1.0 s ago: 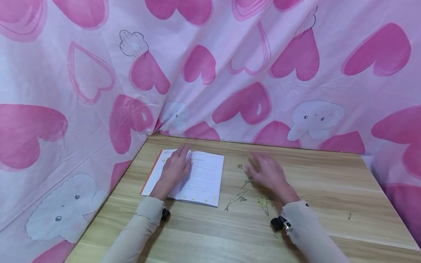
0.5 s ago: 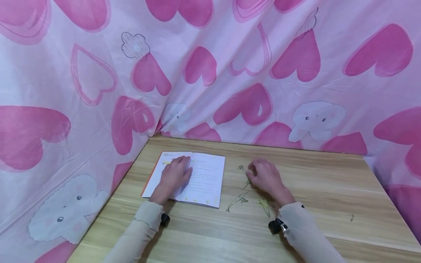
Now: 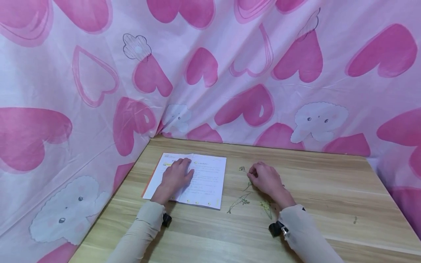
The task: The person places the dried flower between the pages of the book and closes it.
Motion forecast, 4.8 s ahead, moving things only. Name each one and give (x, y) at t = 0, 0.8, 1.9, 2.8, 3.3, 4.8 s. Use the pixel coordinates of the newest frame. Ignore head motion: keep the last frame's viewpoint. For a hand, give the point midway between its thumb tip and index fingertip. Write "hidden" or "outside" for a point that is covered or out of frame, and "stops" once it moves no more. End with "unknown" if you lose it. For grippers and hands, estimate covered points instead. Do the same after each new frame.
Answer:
small brownish dried flower: (242, 169) (241, 170) (217, 170) (201, 170) stops
left hand: (192, 167) (192, 167) (194, 170) (194, 170) (194, 170) (221, 195)
right hand: (251, 176) (251, 176) (226, 175) (210, 176) (215, 172) (221, 167)

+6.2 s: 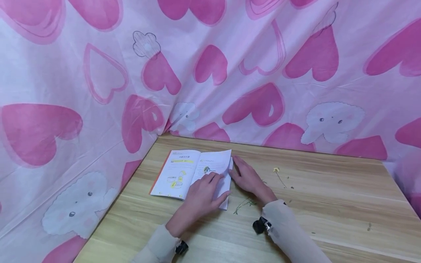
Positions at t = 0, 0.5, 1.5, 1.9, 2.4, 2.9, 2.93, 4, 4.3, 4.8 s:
left hand: (227, 184) (214, 174) (171, 163) (163, 167) (167, 176) (179, 167) (182, 167) (201, 173) stops

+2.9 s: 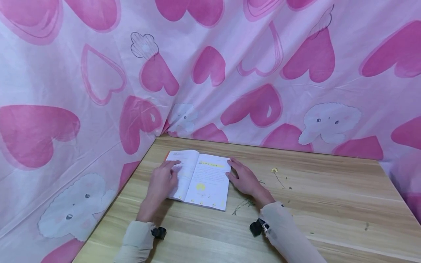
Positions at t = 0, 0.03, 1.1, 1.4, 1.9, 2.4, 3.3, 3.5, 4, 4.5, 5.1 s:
yellow dried flower on thin stem: (276, 174) (276, 174) (276, 174) (276, 174) (276, 174) (274, 173) (270, 172) (261, 174) (261, 175) (260, 175) (255, 176)
left hand: (177, 168) (180, 168) (199, 174) stops
right hand: (228, 168) (228, 168) (235, 171) (252, 173) (279, 180) (281, 183) (281, 178) (276, 177) (274, 182) (276, 185) (271, 182)

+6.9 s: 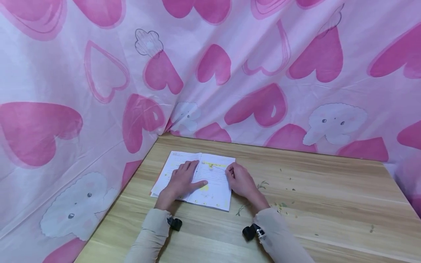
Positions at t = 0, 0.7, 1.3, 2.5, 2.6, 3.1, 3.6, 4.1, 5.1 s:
left hand: (203, 171) (203, 172) (203, 172) (225, 199) (226, 199) (231, 193) (230, 194) (218, 180) (180, 163)

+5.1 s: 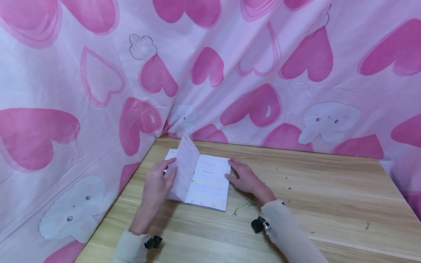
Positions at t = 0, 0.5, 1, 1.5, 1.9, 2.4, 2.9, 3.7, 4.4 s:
left hand: (176, 165) (163, 167) (163, 176) (171, 178) (184, 172) (193, 174) (197, 172) unknown

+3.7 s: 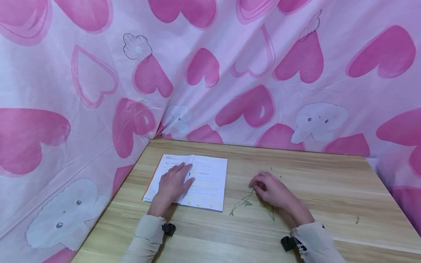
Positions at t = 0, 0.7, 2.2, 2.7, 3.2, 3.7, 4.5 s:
short green leafy sprig: hidden (251, 186) (240, 176) (232, 175) (216, 174) (206, 175) (205, 175)
right hand: (253, 190) (249, 189) (240, 175) (234, 171) (225, 168) (216, 171) (223, 167)

